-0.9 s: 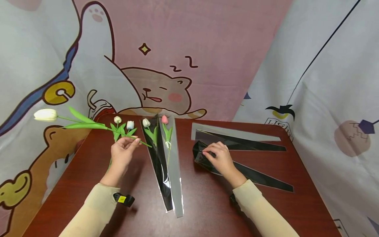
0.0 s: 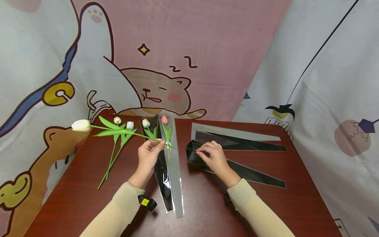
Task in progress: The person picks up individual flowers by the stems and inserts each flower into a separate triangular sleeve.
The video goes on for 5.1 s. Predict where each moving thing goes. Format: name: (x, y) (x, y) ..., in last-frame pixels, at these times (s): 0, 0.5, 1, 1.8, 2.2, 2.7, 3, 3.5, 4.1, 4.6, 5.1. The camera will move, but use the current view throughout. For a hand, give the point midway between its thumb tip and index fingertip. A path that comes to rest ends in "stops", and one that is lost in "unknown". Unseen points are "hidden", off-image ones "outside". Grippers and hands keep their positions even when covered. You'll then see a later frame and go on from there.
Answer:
cream white tulip: (120, 132) (131, 130) (143, 130) (146, 133) (148, 136) (155, 135) (155, 134) (155, 137) (157, 142) (159, 143) (165, 144)
black triangular flower sleeve: (235, 169) (231, 168) (229, 169) (229, 169) (229, 168) (229, 168) (229, 168) (229, 167) (228, 167) (228, 165) (225, 161)
left hand: (164, 143) (174, 144) (182, 147) (183, 146) (181, 145) (182, 149) (180, 148) (180, 149) (180, 145) (179, 147) (185, 149)

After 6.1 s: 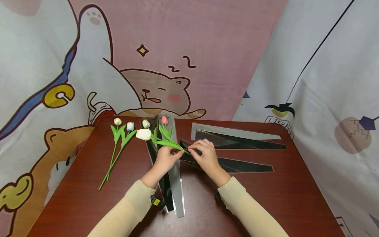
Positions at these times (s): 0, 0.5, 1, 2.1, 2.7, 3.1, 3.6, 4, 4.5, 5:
cream white tulip: (170, 144) (173, 144) (175, 142) (177, 142) (181, 145) (186, 147) (187, 148) stops
left hand: (184, 151) (185, 152) (174, 147) (166, 136) (171, 139) (178, 143) (176, 144) (180, 146) (169, 142) (172, 141)

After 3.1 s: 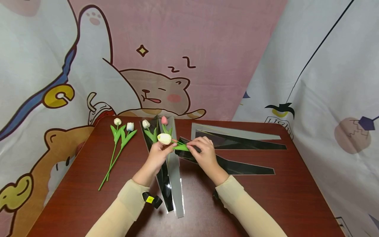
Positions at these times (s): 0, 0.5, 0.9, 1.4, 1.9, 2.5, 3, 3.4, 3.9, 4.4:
cream white tulip: (185, 147) (187, 149) (187, 150) (188, 150) (188, 151) (188, 152) (188, 152) (188, 152) (186, 148) (198, 144)
black triangular flower sleeve: (225, 165) (225, 165) (224, 164) (226, 164) (226, 163) (226, 161) (226, 161) (225, 161) (222, 158) (224, 157)
left hand: (178, 143) (176, 144) (180, 146) (169, 142) (172, 141) (179, 144) (182, 146) (178, 154) (187, 153) (188, 149)
right hand: (188, 146) (189, 146) (187, 146) (190, 145) (190, 145) (188, 144) (188, 144) (189, 143) (185, 141) (193, 137)

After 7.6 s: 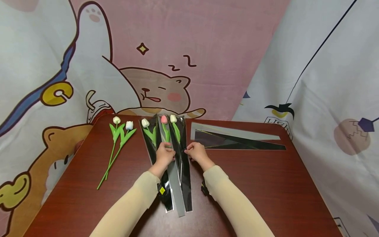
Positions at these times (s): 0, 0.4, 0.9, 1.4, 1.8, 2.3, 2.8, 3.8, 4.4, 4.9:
black triangular flower sleeve: (183, 160) (181, 160) (181, 161) (182, 171) stops
black triangular flower sleeve: (237, 142) (237, 142) (237, 142) (237, 142) (238, 143) (242, 150) (241, 153) (237, 161) (233, 161) (232, 160)
left hand: (175, 149) (177, 150) (177, 144) (195, 142) (196, 141) (196, 143) (195, 143) (195, 151) stops
right hand: (187, 151) (187, 152) (205, 146) (214, 139) (215, 142) (215, 148) (214, 149) (203, 154) (198, 152) (199, 150)

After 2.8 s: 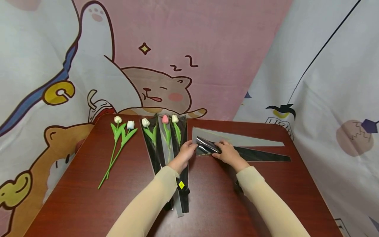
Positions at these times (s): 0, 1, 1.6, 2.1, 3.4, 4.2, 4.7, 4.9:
black triangular flower sleeve: (243, 153) (239, 161) (234, 161) (233, 160) (233, 162) (232, 161) (232, 164) (232, 165)
left hand: (197, 143) (196, 151) (195, 150) stops
right hand: (215, 149) (204, 154) (199, 152) (201, 150) stops

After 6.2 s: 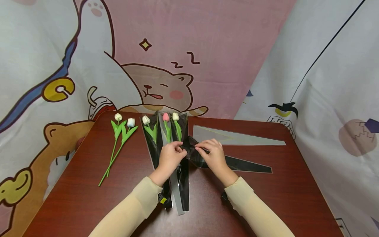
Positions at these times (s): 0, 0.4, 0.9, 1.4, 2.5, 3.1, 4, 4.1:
black triangular flower sleeve: (231, 163) (231, 163) (237, 165) (244, 167) (246, 168) (243, 168) (238, 167) (237, 167)
blue-white tulip: (124, 138) (124, 138) (124, 138) (124, 138) (124, 137) (132, 105) (126, 109) (128, 110)
left hand: (186, 147) (186, 145) (159, 143) (116, 153) (105, 166) (134, 144) (167, 139) (171, 139)
right hand: (197, 148) (198, 148) (203, 148) (211, 147) (212, 147) (210, 146) (201, 149) (200, 149)

